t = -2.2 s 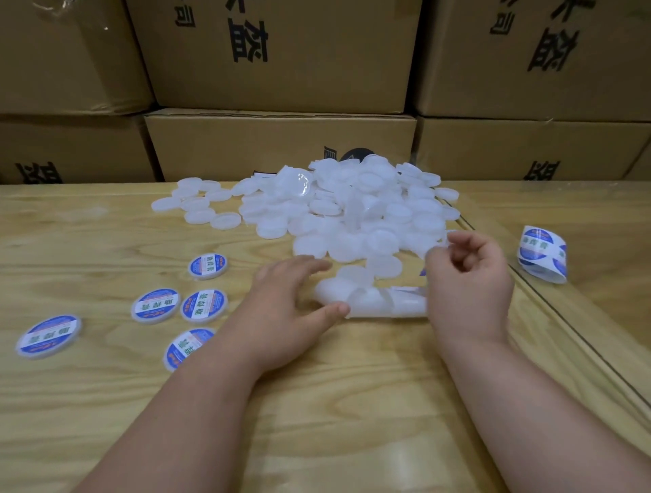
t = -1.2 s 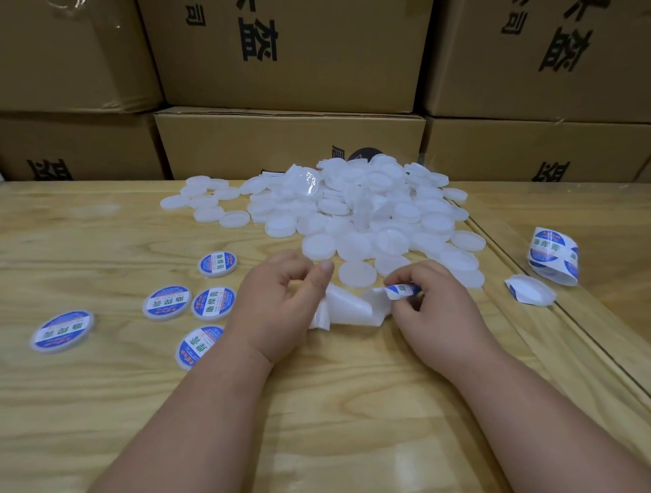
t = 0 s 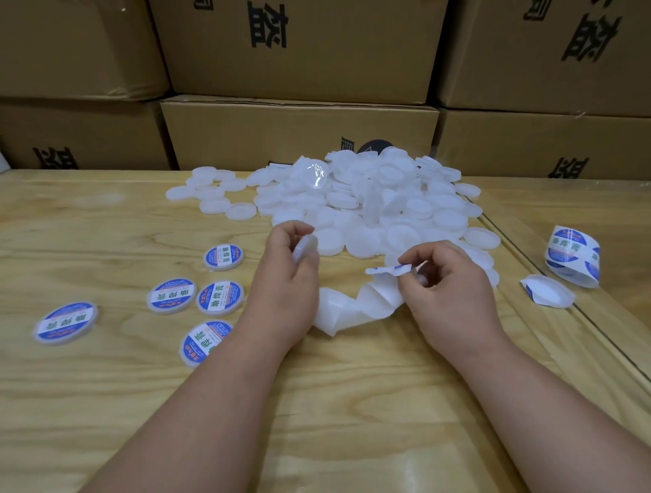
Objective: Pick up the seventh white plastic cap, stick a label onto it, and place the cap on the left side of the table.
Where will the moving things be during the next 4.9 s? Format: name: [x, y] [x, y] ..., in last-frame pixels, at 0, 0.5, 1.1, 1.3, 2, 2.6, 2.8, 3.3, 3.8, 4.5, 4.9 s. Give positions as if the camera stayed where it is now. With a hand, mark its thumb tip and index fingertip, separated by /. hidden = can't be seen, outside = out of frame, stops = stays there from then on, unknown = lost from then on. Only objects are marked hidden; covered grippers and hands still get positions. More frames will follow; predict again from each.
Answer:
white label backing strip: [356, 307] [366, 300] [366, 305] [364, 312] [364, 299] [349, 324] stops
white plastic cap: [304, 249] [323, 274] [330, 282] [330, 283] hidden hidden hidden [309, 252] [337, 264] stops
round blue label: [389, 269] [383, 275] [374, 273] [374, 276] [337, 259] [351, 269] [350, 265] [394, 249] [336, 278] [345, 270] [342, 268]
left hand: [310, 244]/[317, 231] [379, 272]/[365, 260] [374, 275]/[373, 274] [373, 281]/[371, 281] [318, 254]/[327, 243] [344, 260]/[356, 255] [341, 253]/[350, 253] [317, 237]/[323, 218] [319, 257]/[359, 233] [352, 253]/[368, 247] [347, 247]/[366, 238]
right hand: [404, 275]/[396, 264] [388, 282]/[386, 280] [375, 274]/[374, 279] [375, 278]/[378, 286] [404, 270]/[407, 276] [370, 272]/[362, 249] [370, 273]/[369, 269] [393, 262]/[401, 262] [349, 283]/[351, 260] [354, 274]/[375, 248] [357, 275]/[370, 250]

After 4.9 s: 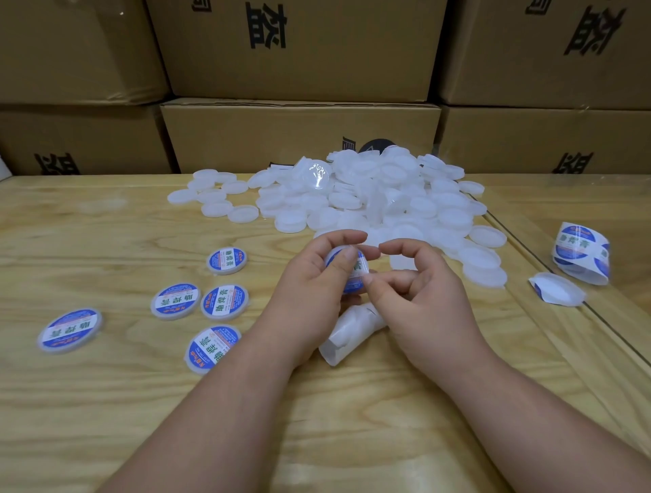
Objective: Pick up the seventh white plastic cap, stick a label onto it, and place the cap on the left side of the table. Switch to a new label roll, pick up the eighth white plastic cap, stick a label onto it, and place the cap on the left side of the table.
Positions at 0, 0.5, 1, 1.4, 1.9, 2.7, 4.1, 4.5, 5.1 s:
white label backing strip: [356, 329] [356, 329] [356, 329] [356, 329] [356, 296] outside outside stops
white plastic cap: [347, 269] [307, 251] [296, 249] [217, 240] [206, 263] [190, 300] stops
round blue label: [348, 270] [307, 250] [296, 248] [216, 239] [206, 262] [190, 297] stops
roll of blue labels: [582, 253] [582, 253] [582, 253] [582, 253] [582, 253] [582, 253] [473, 260] [497, 285] [502, 283]
white plastic cap: [332, 242] [332, 242] [332, 242] [332, 242] [332, 242] [332, 242] [332, 242] [332, 242] [337, 258]
left hand: [353, 248]/[371, 239] [316, 250]/[310, 213] [305, 252]/[301, 220] [250, 214]/[229, 247] [185, 236]/[185, 237] [379, 302]/[360, 261] [374, 299]/[359, 268] [347, 260]/[321, 228] [345, 267]/[330, 248]
right hand: [364, 277]/[376, 251] [387, 272]/[382, 253] [427, 262]/[424, 249] [333, 324]/[348, 271] [365, 311]/[366, 300] outside [446, 270]/[455, 257] [478, 248]/[498, 259] [520, 311]/[501, 274]

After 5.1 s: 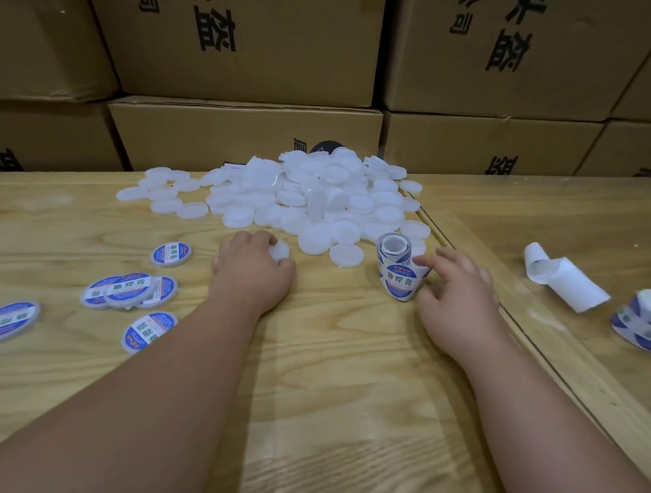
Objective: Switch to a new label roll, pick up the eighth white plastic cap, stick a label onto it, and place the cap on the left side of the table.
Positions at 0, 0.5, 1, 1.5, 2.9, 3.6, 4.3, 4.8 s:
roll of blue labels: [401, 266] [392, 262] [370, 271] [363, 282] [334, 275] stops
white plastic cap: [277, 250] [235, 272] [327, 301] [324, 301] [285, 284] [302, 284] [306, 286] [306, 287]
round blue label: [402, 280] [385, 281] [356, 297] [361, 318] [326, 277] [338, 264] [308, 290] [305, 288]
left hand: [282, 258]/[271, 241] [246, 265]/[249, 281] [350, 300]/[354, 273] [353, 298]/[357, 277] [319, 268]/[316, 269] [284, 270]/[300, 255] [305, 275]/[317, 257] [303, 291]/[314, 259]
right hand: [425, 291]/[413, 260] [393, 267]/[394, 280] [354, 307]/[346, 298] [360, 283]/[350, 296] [354, 271]/[350, 272] [367, 262]/[377, 258] [334, 284]/[353, 268] [335, 282]/[354, 266]

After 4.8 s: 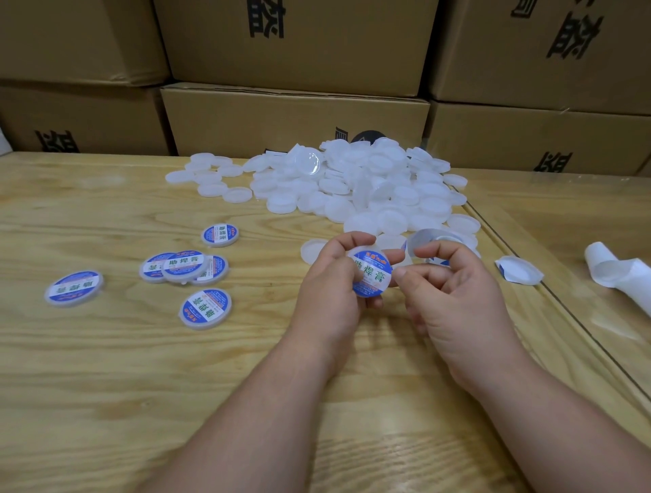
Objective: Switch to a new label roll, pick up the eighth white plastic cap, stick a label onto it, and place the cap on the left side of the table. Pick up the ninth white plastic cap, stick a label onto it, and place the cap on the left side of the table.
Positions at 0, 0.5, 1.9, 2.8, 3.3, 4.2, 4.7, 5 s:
roll of blue labels: [432, 245] [432, 245] [432, 245] [430, 258] [437, 255] [434, 255] [429, 258] [426, 253]
white plastic cap: [368, 270] [342, 257] [238, 253] stops
round blue label: [369, 271] [342, 256] [238, 251] stops
white plastic cap: [314, 251] hidden [338, 266] [339, 256] [361, 270] [357, 266] [351, 263] [330, 255]
round blue label: hidden hidden hidden hidden hidden hidden [381, 266] [368, 257]
left hand: [360, 276]/[372, 244] [364, 259]/[345, 234] [352, 279]/[342, 244] [366, 234]/[368, 244] [396, 271]/[383, 253] [389, 267]/[381, 249] [373, 260]/[373, 243] [346, 263]/[355, 240]
right hand: [394, 268]/[416, 253] [427, 264]/[437, 248] [446, 265]/[445, 253] [412, 285]/[414, 289] [394, 281]/[388, 288] [387, 280]/[388, 288] [419, 281]/[397, 268] [442, 265]/[440, 240]

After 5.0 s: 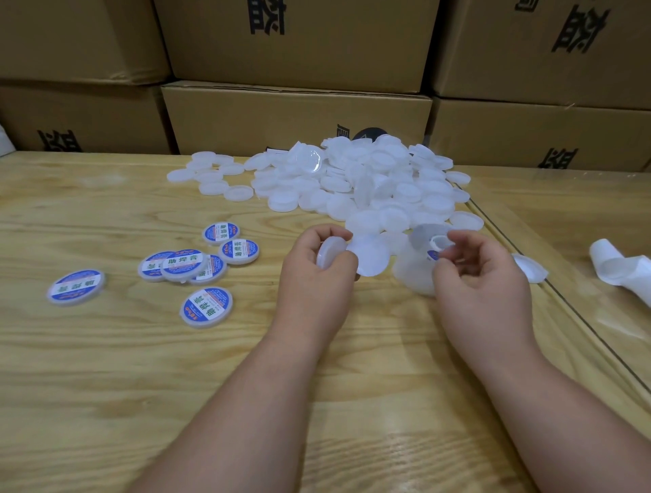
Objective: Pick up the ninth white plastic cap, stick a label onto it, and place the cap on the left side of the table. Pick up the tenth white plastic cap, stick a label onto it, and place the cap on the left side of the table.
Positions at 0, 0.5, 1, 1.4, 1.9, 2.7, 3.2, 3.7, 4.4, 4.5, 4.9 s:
white plastic cap: [331, 253] [342, 256] [346, 253] [364, 262] [374, 267] [337, 250] [295, 244] [286, 257] [273, 274] stops
round blue label: [369, 255] [382, 261] [390, 249] [368, 266] [375, 267] [336, 249] [295, 243] [286, 255] [273, 272] stops
white plastic cap: [362, 223] [362, 223] [362, 223] [362, 223] [362, 223] [362, 223] [362, 223] [362, 223] [362, 223] [362, 223] [378, 237]
left hand: [348, 261]/[356, 238] [361, 266]/[370, 248] [336, 236]/[355, 226] [349, 243]/[380, 237] [369, 229]/[393, 237] [365, 238]/[348, 228] [317, 250]/[276, 216] [280, 228]/[254, 197] [378, 250]/[360, 208] [382, 244]/[363, 212] [381, 241]/[377, 230]
right hand: [444, 263]/[443, 238] [404, 276]/[396, 264] [394, 268]/[405, 262] [387, 270]/[412, 242] [387, 272]/[409, 244] [422, 256]/[421, 247] [444, 258]/[440, 247] [447, 258]/[442, 249] [448, 263]/[444, 252] [449, 260]/[447, 251] [426, 259]/[429, 251]

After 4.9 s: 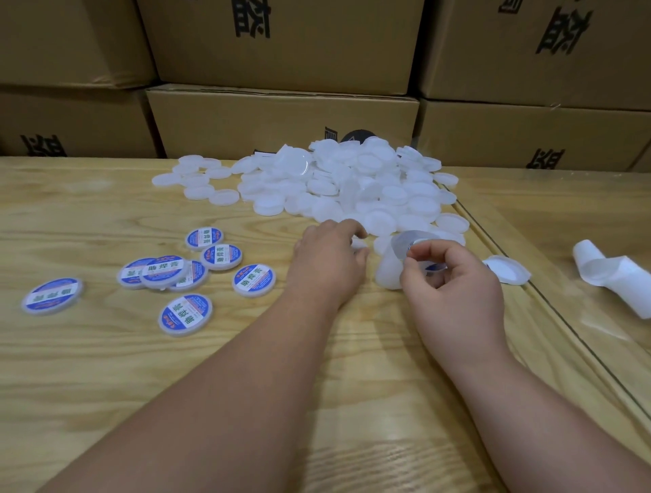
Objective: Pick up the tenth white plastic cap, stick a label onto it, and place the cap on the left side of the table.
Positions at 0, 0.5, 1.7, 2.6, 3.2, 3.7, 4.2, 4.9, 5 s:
roll of blue labels: [409, 255] [409, 255] [410, 259] [412, 258] [410, 258] [408, 258] [401, 264] [395, 279] [395, 279]
white plastic cap: [357, 242] [360, 248] [334, 281] [340, 284] [337, 279] [335, 280] [313, 268] stops
round blue label: hidden hidden hidden hidden hidden [378, 272] [356, 265] [366, 265] [366, 262]
left hand: [365, 245]/[362, 233] [374, 251]/[349, 237] [380, 273]/[381, 254] [379, 282]/[385, 260] [381, 276]/[376, 251] [372, 273]/[377, 262] [337, 261]/[353, 252] [343, 266]/[361, 251] [343, 262]/[361, 251]
right hand: [407, 262]/[409, 255] [403, 262]/[405, 256] [380, 263]/[372, 284] [386, 269]/[377, 278] [378, 283]/[372, 280] [388, 278]/[376, 274] [411, 276]/[401, 260] [383, 269]/[377, 254] [380, 268]/[379, 258]

